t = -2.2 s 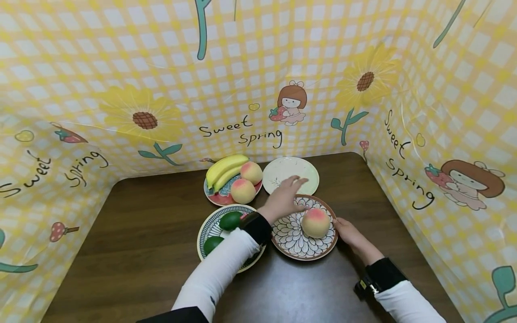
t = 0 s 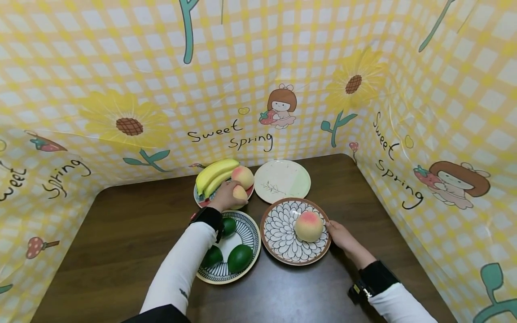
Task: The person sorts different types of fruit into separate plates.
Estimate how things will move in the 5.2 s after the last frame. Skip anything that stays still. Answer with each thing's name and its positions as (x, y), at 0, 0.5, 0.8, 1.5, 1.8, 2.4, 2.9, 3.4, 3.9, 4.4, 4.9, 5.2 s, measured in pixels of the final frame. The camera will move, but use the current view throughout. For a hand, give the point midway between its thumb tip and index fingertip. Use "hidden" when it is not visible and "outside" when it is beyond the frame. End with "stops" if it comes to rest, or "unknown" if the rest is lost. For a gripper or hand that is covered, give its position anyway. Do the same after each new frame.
peach: (237, 195) (234, 191) (240, 189) (262, 191) (275, 195) (291, 204) (293, 209) (295, 214) stops
left hand: (236, 192) (233, 190) (239, 189) (262, 190) (275, 195) (290, 205) (292, 209) (294, 212) (294, 213) (293, 213) (276, 192) (256, 178)

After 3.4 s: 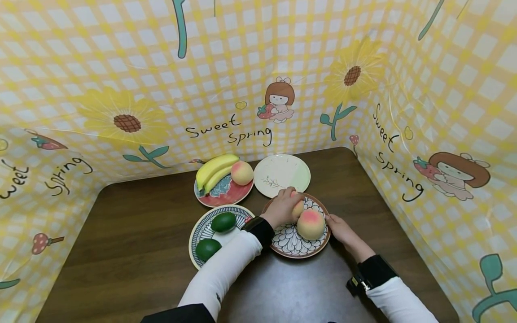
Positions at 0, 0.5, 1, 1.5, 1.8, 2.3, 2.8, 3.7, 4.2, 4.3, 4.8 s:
left hand: (294, 206) (293, 207) (293, 208) (275, 187) (255, 173) (243, 170) (240, 169) (242, 175) (242, 176) (242, 175) (246, 166)

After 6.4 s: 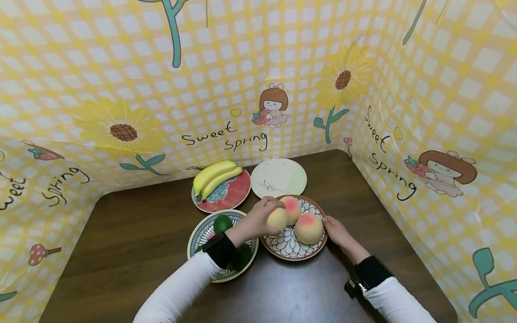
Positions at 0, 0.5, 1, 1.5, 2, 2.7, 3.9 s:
peach: (275, 219) (279, 233) (283, 237) stops
left hand: (275, 219) (279, 233) (283, 237) (285, 237) (284, 235) (283, 230) (221, 174)
right hand: (312, 218) (312, 219) (312, 219) (312, 219) (312, 219) (313, 219) (303, 186)

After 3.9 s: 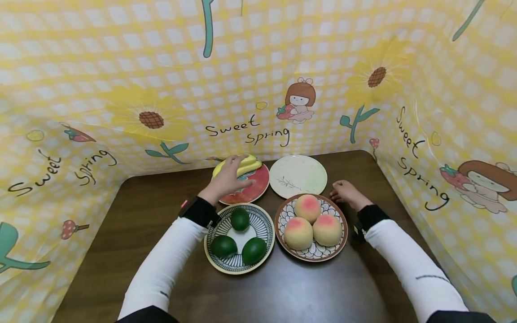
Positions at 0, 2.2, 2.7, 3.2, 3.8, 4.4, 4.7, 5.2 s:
banana: (237, 163) (238, 157) (267, 152) (292, 164) (306, 169) (308, 173) stops
left hand: (243, 169) (232, 155) (262, 150) (284, 162) (297, 170) (298, 171) (295, 167) (261, 151)

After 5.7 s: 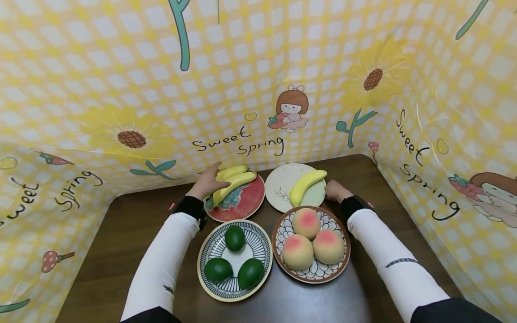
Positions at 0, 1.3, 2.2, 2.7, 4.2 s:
banana: (231, 184) (238, 184) (238, 184) (239, 177) (289, 176)
left hand: (218, 172) (232, 184) (229, 185) (230, 178) (279, 177)

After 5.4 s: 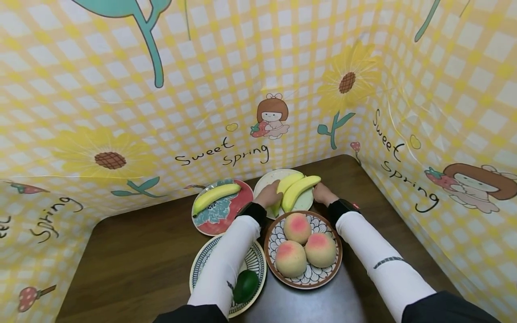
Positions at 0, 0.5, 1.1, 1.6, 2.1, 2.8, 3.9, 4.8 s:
banana: (214, 194) (214, 194) (214, 194) (212, 193) (214, 194) (216, 194) (245, 172) (266, 179)
left hand: (272, 186) (246, 170) (208, 185) (209, 191) (208, 198) (211, 195) (240, 175) (257, 181)

